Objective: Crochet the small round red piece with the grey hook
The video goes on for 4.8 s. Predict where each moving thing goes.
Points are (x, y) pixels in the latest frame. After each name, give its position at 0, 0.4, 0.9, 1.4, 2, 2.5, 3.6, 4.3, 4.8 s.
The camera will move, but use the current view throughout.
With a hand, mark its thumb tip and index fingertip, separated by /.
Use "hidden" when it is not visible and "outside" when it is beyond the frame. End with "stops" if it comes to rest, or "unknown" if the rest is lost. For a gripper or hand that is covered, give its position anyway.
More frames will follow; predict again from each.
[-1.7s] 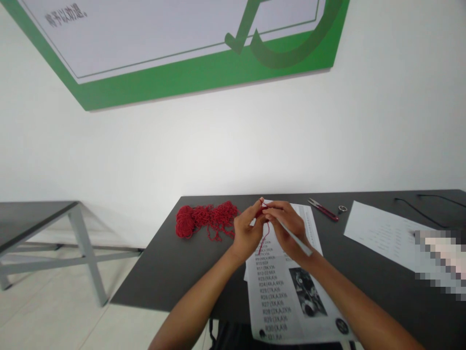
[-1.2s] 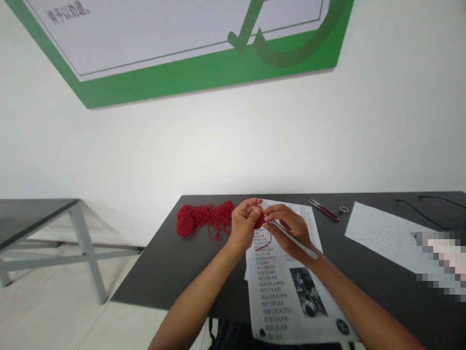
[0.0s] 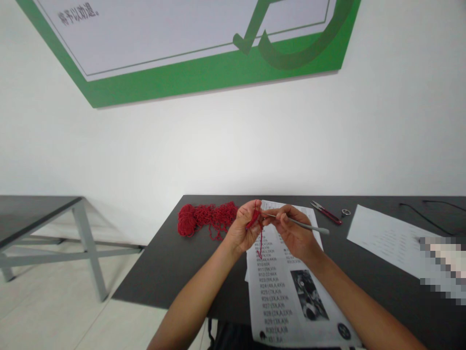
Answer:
grey crochet hook: (297, 223) (295, 217) (299, 214) (305, 214) (304, 215) (304, 213) (303, 219) (306, 210) (306, 211)
left hand: (255, 211)/(260, 204) (272, 218)/(265, 202) (274, 217)/(267, 197) (276, 217)/(268, 199) (275, 216)/(267, 199) (275, 216)/(267, 199) (271, 213)/(264, 198) (276, 216)/(268, 200) (274, 215)/(266, 199)
right hand: (281, 215)/(278, 219) (282, 209)/(278, 213) (277, 209)/(275, 209) (282, 209)/(277, 212) (281, 210)/(276, 212) (281, 207)/(277, 208) (276, 209)/(271, 209) (283, 204)/(279, 208) (281, 205)/(277, 211)

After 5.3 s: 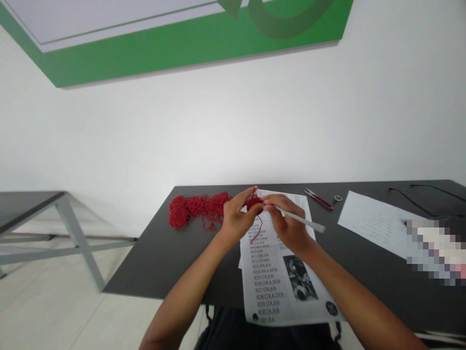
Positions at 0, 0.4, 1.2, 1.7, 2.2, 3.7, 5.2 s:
grey crochet hook: (295, 217) (285, 228) (271, 228) (276, 227) (282, 223) (289, 205) (290, 218)
left hand: (262, 203)/(258, 189) (258, 202)/(258, 189) (256, 205)/(260, 191) (265, 203)/(263, 193) (253, 197)/(253, 185) (265, 203)/(257, 187) (252, 203)/(255, 188)
right hand: (267, 207)/(262, 206) (261, 211)/(254, 209) (259, 214)/(252, 212) (264, 214)/(257, 203) (259, 209)/(256, 211) (269, 200)/(261, 201) (266, 211)/(265, 213)

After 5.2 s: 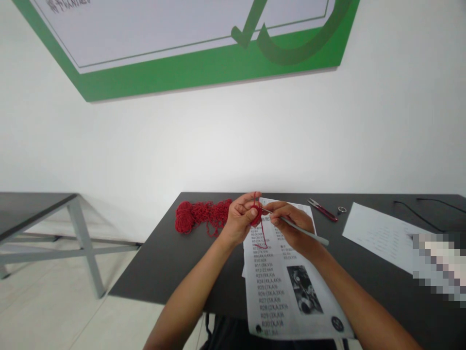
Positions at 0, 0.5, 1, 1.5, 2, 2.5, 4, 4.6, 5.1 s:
grey crochet hook: (295, 227) (296, 222) (295, 220) (295, 211) (303, 203) (306, 205) (291, 231) (296, 215) (295, 225)
left hand: (258, 210)/(260, 196) (253, 208)/(259, 195) (251, 207)/(258, 197) (271, 213)/(263, 196) (274, 214)/(266, 197) (272, 214)/(264, 196) (260, 206)/(260, 193) (258, 206)/(259, 197) (265, 210)/(264, 198)
right hand: (271, 218)/(270, 221) (273, 216)/(272, 216) (278, 212)/(275, 216) (279, 205)/(276, 205) (283, 201)/(278, 206) (282, 202)/(278, 207) (266, 216)/(264, 217) (275, 205)/(269, 210) (269, 213)/(262, 213)

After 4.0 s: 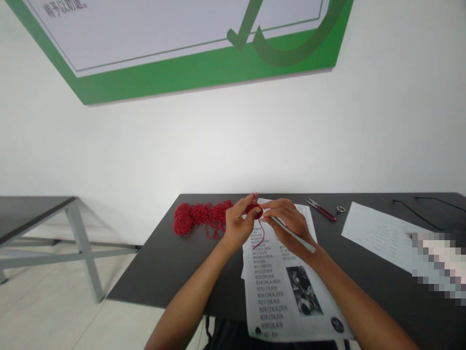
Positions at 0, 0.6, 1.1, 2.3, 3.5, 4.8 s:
grey crochet hook: (290, 231) (294, 216) (293, 225) (294, 231) (291, 215) (294, 222)
small round red crochet piece: (255, 210) (253, 209) (259, 211) (254, 212) (259, 213) (266, 208)
left hand: (258, 207)/(258, 194) (257, 207)/(258, 198) (263, 211)/(262, 199) (255, 205)/(256, 198) (262, 211)/(259, 202) (268, 214)/(268, 200)
right hand: (265, 217)/(262, 218) (274, 206)/(268, 211) (268, 214)/(261, 214) (271, 219)/(265, 221) (279, 205)/(275, 210) (271, 207)/(271, 207)

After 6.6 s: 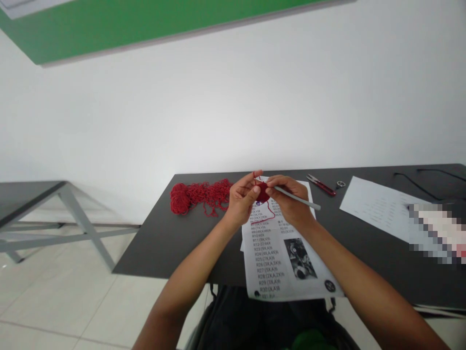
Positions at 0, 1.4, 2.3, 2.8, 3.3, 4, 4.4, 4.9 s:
grey crochet hook: (293, 196) (305, 177) (307, 184) (305, 194) (307, 196) (308, 196) (291, 218) (286, 221)
right hand: (265, 190)/(269, 188) (287, 178)/(279, 184) (279, 183)/(274, 188) (275, 189)/(271, 192) (277, 189)/(272, 190) (277, 190)/(272, 191) (265, 200)/(262, 194) (265, 200)/(260, 197)

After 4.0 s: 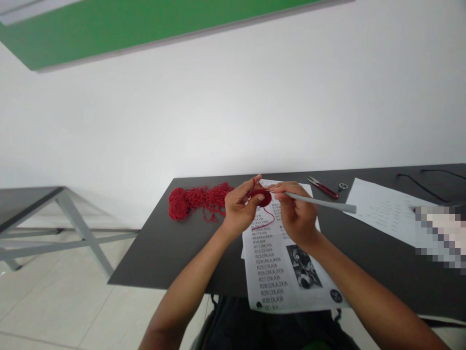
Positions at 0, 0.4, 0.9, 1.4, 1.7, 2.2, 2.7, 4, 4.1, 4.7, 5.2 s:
grey crochet hook: (312, 201) (294, 224) (288, 228) (294, 230) (298, 220) (287, 228) (293, 222) (295, 217) (295, 218) (294, 215) (297, 205)
small round red crochet piece: (263, 197) (260, 194) (259, 193) (261, 197) (256, 195) (251, 190) (250, 189) (257, 198) (256, 198) (252, 196) (248, 196)
left hand: (266, 196)/(262, 176) (265, 195)/(263, 178) (265, 196)/(255, 176) (261, 192)/(260, 178) (254, 192)/(250, 170) (252, 186)/(253, 171) (249, 185)/(254, 180) (261, 188)/(260, 182) (260, 191)/(258, 183) (250, 188)/(253, 180) (243, 189)/(252, 188)
right hand: (278, 194)/(273, 195) (266, 205)/(262, 199) (265, 205)/(261, 203) (266, 206)/(260, 198) (266, 205)/(261, 202) (260, 206)/(255, 200) (266, 203)/(261, 204) (265, 201)/(260, 200) (263, 203)/(262, 204) (267, 205)/(263, 204) (276, 200)/(271, 202)

